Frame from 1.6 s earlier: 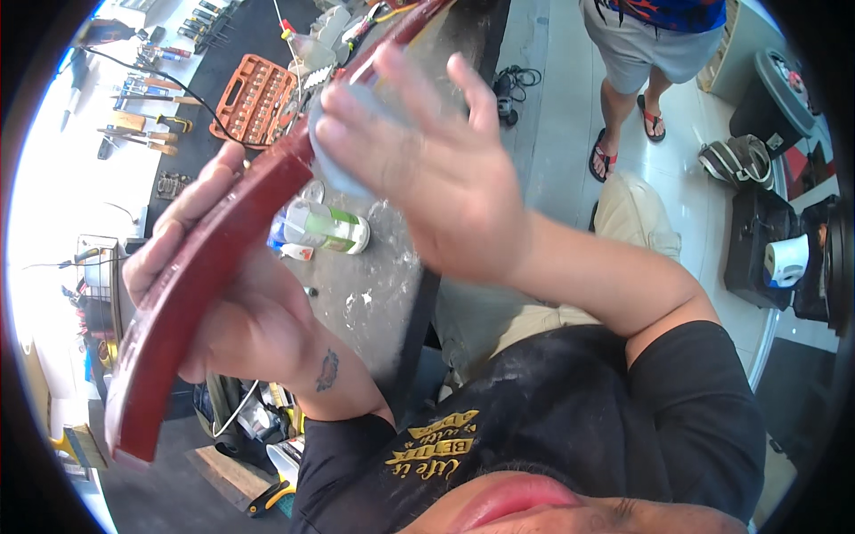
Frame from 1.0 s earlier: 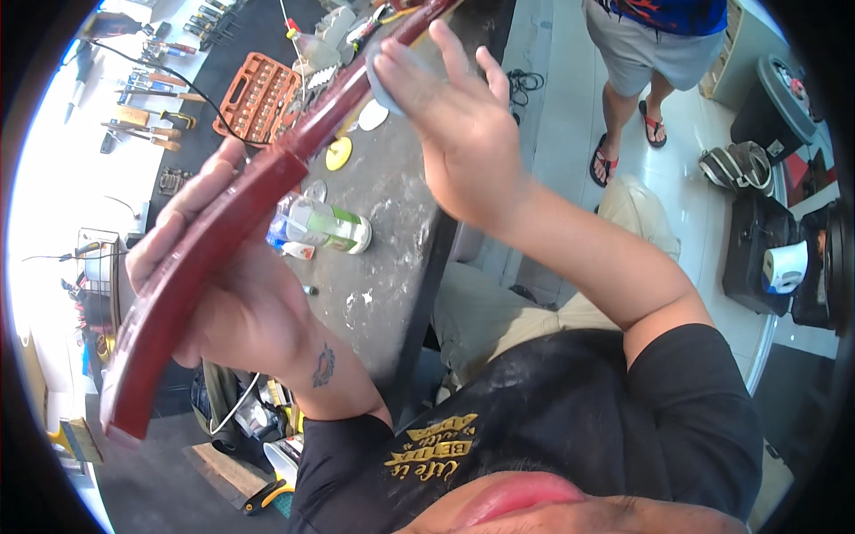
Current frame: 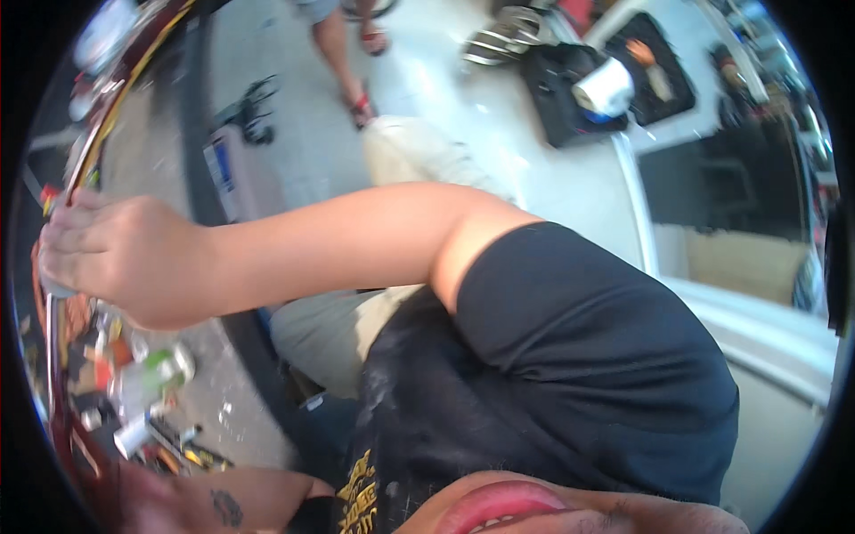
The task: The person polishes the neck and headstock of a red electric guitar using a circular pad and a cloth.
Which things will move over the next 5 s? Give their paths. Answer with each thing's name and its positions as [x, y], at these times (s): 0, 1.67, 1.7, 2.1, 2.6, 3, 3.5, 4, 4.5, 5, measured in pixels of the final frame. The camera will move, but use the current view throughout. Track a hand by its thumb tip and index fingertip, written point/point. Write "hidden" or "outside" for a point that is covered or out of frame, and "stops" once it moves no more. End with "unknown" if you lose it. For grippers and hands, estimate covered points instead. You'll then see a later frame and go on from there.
red electric guitar: [56, 327] [60, 342] [60, 341] [57, 338] [57, 355] [55, 342] [59, 374] [58, 378] [55, 343] [56, 332]
round pale blue polishing pad: [56, 278] [88, 268] [82, 268] [84, 260] [82, 293] [70, 259] [66, 331] [52, 338] [53, 285] [53, 254]
right hand: [100, 338]/[60, 322] [117, 218]/[71, 198] [117, 221]/[66, 204] [122, 241]/[63, 243] [114, 223]/[60, 215] [118, 248]/[51, 278] [93, 268]/[44, 307] [84, 285]/[44, 332] [99, 268]/[44, 299] [86, 257]/[45, 279]

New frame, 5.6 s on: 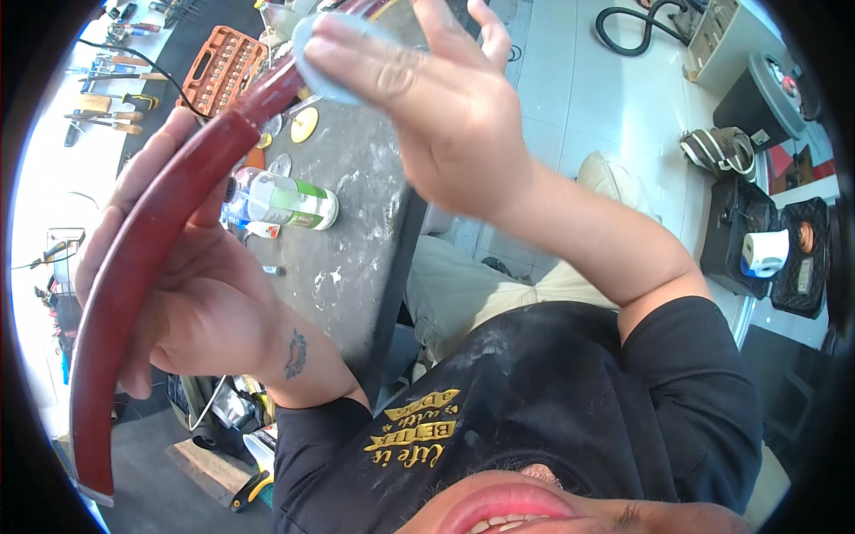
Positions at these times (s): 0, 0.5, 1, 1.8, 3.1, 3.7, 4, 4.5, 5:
red electric guitar: [277, 87] [271, 91] [270, 89] [281, 71] [324, 35] [311, 36] [290, 52] [267, 69] [288, 47]
round pale blue polishing pad: [331, 59] [333, 65] [328, 61] [315, 2] [355, 99] outside outside outside outside
left hand: [113, 394]/[116, 168] [111, 383]/[115, 161] [115, 384]/[106, 197] [117, 364]/[111, 197] [130, 387]/[118, 206] [126, 384]/[112, 208] [123, 371]/[111, 204] [130, 375]/[117, 212] [122, 373]/[111, 205]
right hand: [399, 62]/[326, 22] [393, 76]/[323, 34] [407, 87]/[327, 45] [406, 66]/[325, 18] [446, 132]/[380, 94] [410, 75]/[347, 26] [409, 98]/[328, 59] [386, 88]/[316, 48] [412, 73]/[343, 33]

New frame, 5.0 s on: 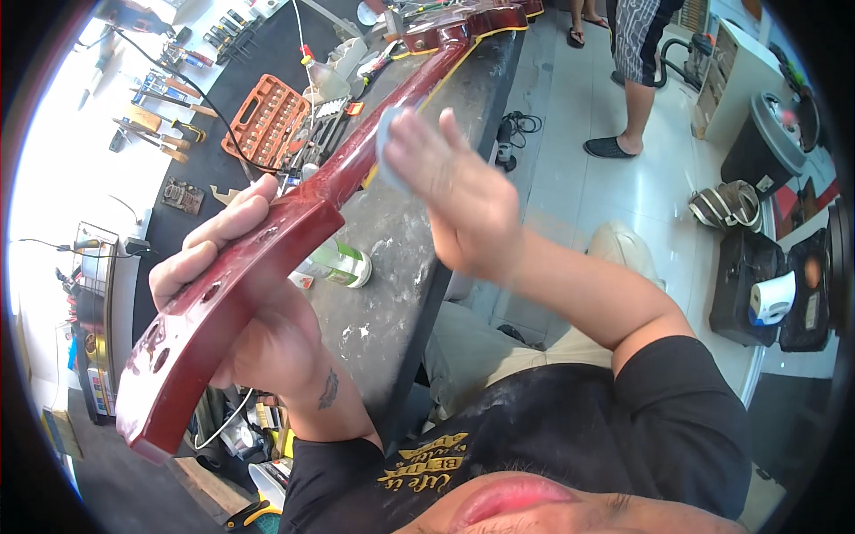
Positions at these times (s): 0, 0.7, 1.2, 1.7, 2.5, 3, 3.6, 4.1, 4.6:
red electric guitar: [363, 144] [365, 132] [352, 144] [345, 158] [243, 203] [225, 189] [350, 179] [419, 171] [441, 174]
round pale blue polishing pad: [393, 144] [404, 113] [396, 104] [385, 110] [381, 149] [374, 141] [366, 132] stops
left hand: [188, 373]/[199, 235] [182, 362]/[190, 233] [186, 350]/[189, 222] [171, 356]/[193, 219] [247, 249]/[191, 205] [317, 267]/[241, 201] [359, 334]/[317, 297] [375, 367]/[364, 336] [364, 383]/[368, 364]
right hand: [448, 162]/[397, 126] [436, 167]/[387, 125] [431, 154]/[367, 126] [430, 169]/[356, 133] [398, 166]/[381, 153] [399, 155]/[385, 142] [543, 166]/[542, 180] [439, 28]/[445, 35] [411, 35]/[419, 28]

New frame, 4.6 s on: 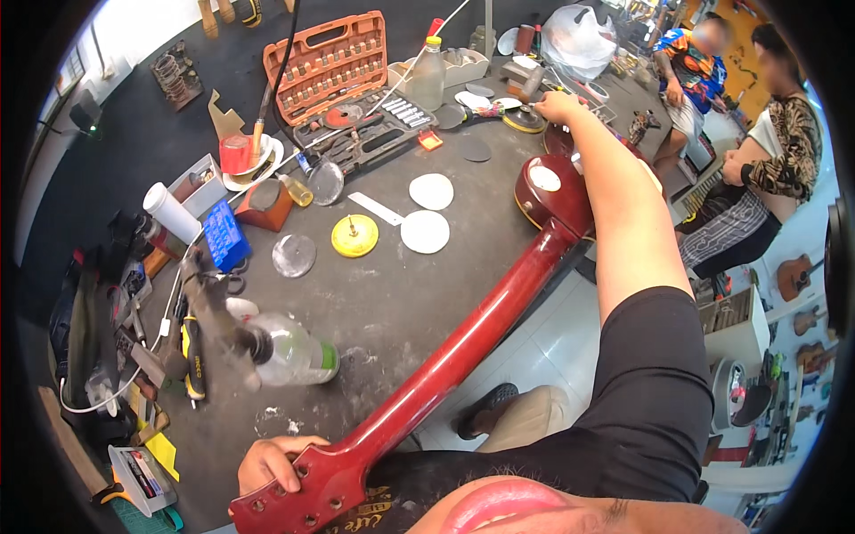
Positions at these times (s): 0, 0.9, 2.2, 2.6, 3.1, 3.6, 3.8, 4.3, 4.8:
red electric guitar: [481, 327] [509, 376] outside outside outside outside outside outside outside
white cloth: [533, 105] [560, 359] [585, 309] [554, 353] [502, 422] outside outside [547, 391] outside
left hand: [286, 489]/[297, 473] [287, 489]/[270, 448] outside outside outside outside outside outside outside
right hand: [547, 108]/[557, 106] [578, 365]/[578, 353] [567, 345]/[594, 314] [552, 381]/[577, 362] [502, 434]/[533, 437] [441, 533]/outside outside [552, 408]/[566, 397] outside

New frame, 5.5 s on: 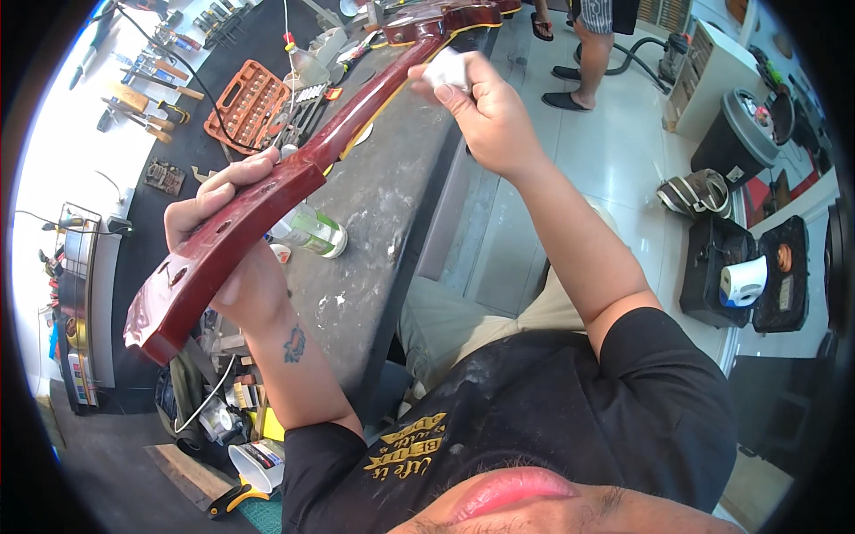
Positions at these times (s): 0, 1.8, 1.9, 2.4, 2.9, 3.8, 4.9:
red electric guitar: [370, 100] [343, 124] [366, 84] [380, 60] [352, 79] [338, 91] [337, 86]
white cloth: [446, 71] [365, 105] [339, 142] [375, 106] [472, 180] [440, 35] [435, 37]
left hand: [225, 276]/[227, 177] [220, 273]/[226, 185] [225, 266]/[228, 182] [242, 258]/[239, 194] [238, 258]/[231, 184] [251, 233]/[238, 192] [238, 228]/[230, 186]
right hand: [438, 91]/[437, 61] [379, 143]/[347, 114] [380, 155]/[344, 127] [403, 136]/[380, 104] [486, 163]/[476, 167] [457, 38]/[442, 25] [454, 47]/[438, 24]

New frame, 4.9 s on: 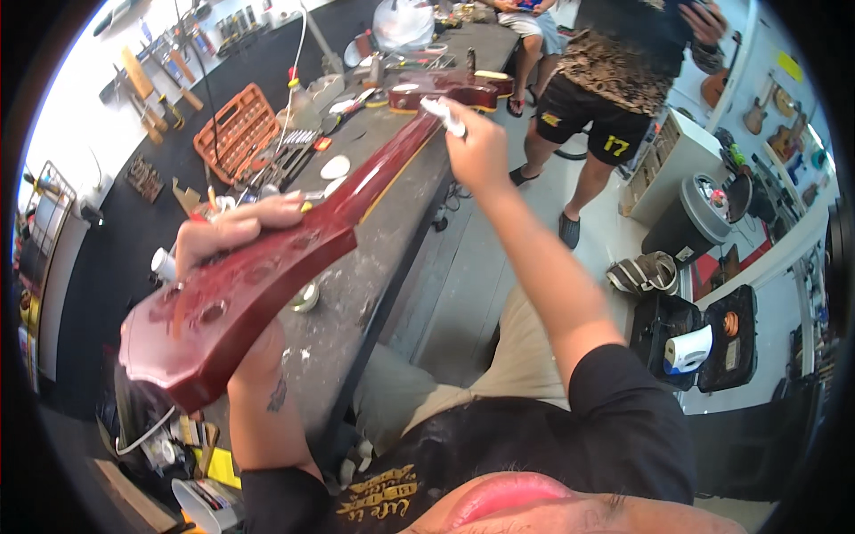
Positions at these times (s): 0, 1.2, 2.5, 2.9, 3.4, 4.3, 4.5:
red electric guitar: [387, 163] [413, 160] [406, 156] [419, 152] [409, 165] [415, 153] [408, 166]
white cloth: [444, 116] [474, 104] [360, 223] [359, 208] [444, 146] [360, 217] [366, 248]
left hand: [268, 276]/[255, 226] [270, 303]/[261, 227] [248, 250]/[241, 222] [240, 305]/[243, 213] [255, 309]/[249, 212] [244, 297]/[244, 207] [241, 306]/[250, 215]
right hand: [458, 130]/[449, 104] [480, 112]/[475, 96] [389, 222]/[360, 192] [373, 230]/[348, 195] [437, 169]/[432, 128] [385, 222]/[365, 188] [366, 258]/[354, 213]

